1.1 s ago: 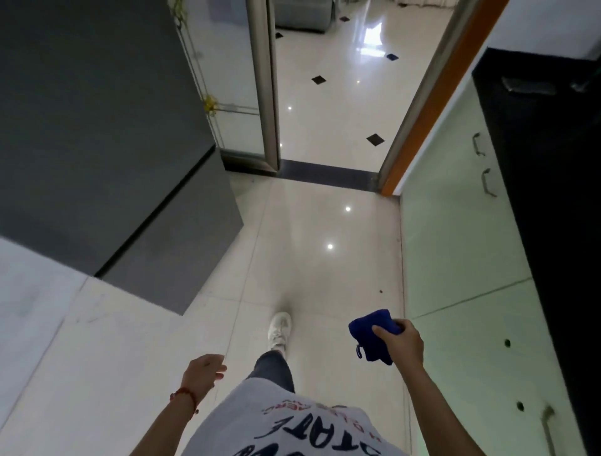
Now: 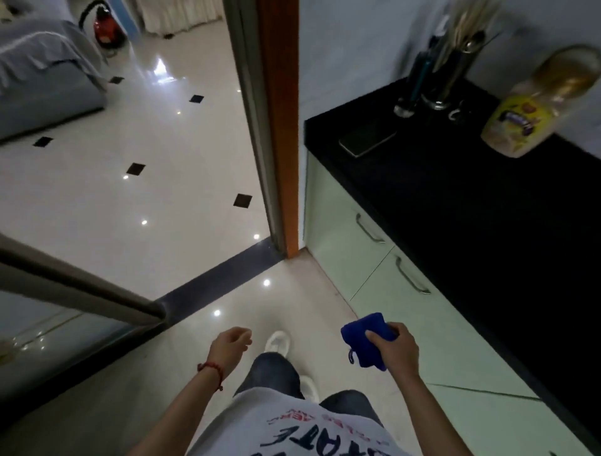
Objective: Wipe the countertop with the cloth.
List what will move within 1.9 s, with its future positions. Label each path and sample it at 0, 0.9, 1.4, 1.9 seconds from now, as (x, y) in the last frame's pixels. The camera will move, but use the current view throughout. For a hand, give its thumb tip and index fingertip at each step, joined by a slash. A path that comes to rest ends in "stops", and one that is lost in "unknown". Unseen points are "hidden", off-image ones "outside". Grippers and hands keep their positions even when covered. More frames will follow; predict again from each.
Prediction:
blue cloth: (366, 340) (425, 306) (504, 246) (537, 194)
left hand: (249, 333)/(251, 333) (375, 219)/(377, 218) (451, 197)/(456, 184) (471, 182)/(467, 174)
right hand: (367, 332)/(380, 326) (433, 304)/(447, 312) (520, 239)/(530, 251) (554, 187)/(562, 200)

